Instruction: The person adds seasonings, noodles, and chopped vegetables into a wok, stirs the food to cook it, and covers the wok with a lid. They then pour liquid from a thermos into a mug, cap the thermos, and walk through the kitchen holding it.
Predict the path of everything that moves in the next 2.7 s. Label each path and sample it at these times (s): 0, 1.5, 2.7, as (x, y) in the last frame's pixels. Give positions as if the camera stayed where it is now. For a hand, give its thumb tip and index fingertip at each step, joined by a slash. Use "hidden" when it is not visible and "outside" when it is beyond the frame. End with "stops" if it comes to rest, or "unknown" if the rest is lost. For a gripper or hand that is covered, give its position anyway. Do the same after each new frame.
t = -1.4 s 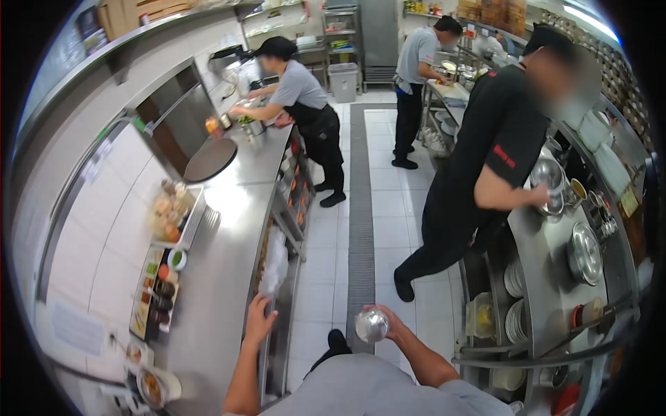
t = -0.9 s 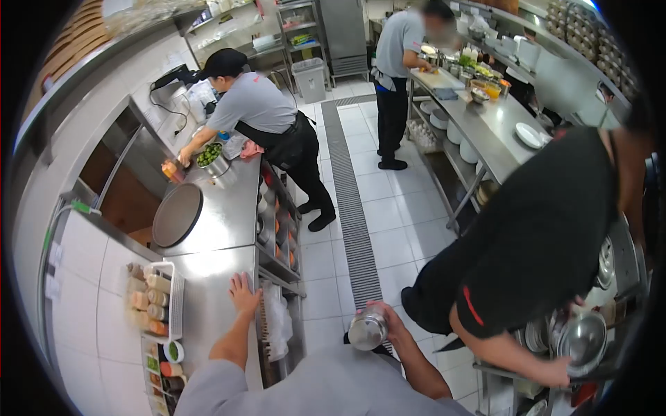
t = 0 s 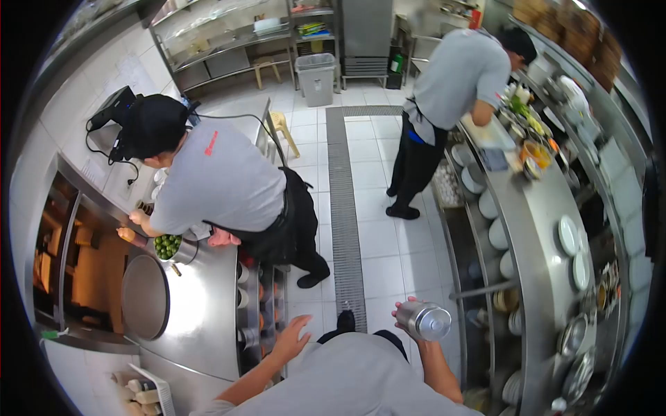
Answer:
stainless steel thermos: (424, 320) (339, 79) (253, 55)
left hand: (309, 333)/(308, 316) (262, 96)/(251, 98) (249, 102)/(240, 105)
right hand: (427, 298)/(414, 297) (342, 75)/(335, 79) (252, 55)/(250, 59)

